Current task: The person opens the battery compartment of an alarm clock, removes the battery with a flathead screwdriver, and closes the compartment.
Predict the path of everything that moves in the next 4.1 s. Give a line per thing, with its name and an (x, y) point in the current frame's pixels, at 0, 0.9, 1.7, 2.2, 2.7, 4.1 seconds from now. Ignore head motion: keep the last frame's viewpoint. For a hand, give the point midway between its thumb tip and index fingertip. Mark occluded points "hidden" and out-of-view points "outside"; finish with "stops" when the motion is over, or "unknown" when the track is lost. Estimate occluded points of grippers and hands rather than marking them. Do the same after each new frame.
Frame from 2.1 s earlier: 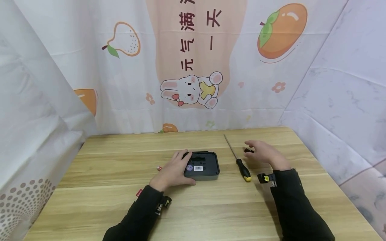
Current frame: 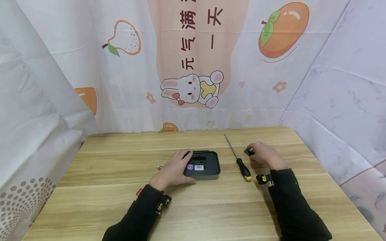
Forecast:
small black battery cover: (249, 152) (246, 148) (211, 146) (199, 155) (198, 156) (198, 158)
right hand: (253, 155) (251, 152) (215, 149) (204, 154) (204, 157) (201, 157)

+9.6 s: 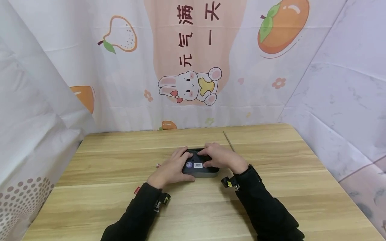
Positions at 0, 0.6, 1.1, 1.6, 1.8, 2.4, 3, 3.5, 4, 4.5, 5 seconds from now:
left hand: (198, 168) (198, 168) (198, 168) (197, 166) (196, 162) (191, 156) stops
right hand: (203, 162) (202, 162) (202, 161) (203, 155) (206, 150) (210, 153) (210, 156) stops

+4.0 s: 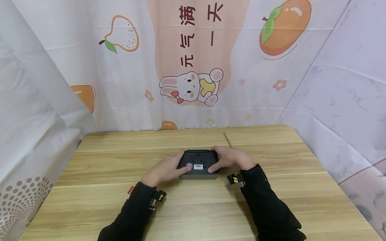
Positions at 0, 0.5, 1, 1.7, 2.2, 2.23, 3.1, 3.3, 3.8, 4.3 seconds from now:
gray rectangular alarm clock: (198, 164) (198, 164) (198, 161) (197, 154) stops
small black battery cover: (198, 157) (198, 157) (198, 155) (196, 149) (197, 148) (197, 148) (197, 153) (197, 154) hidden hidden
left hand: (191, 158) (191, 158) (191, 156) (189, 151) stops
right hand: (213, 161) (212, 160) (211, 158) (211, 151) stops

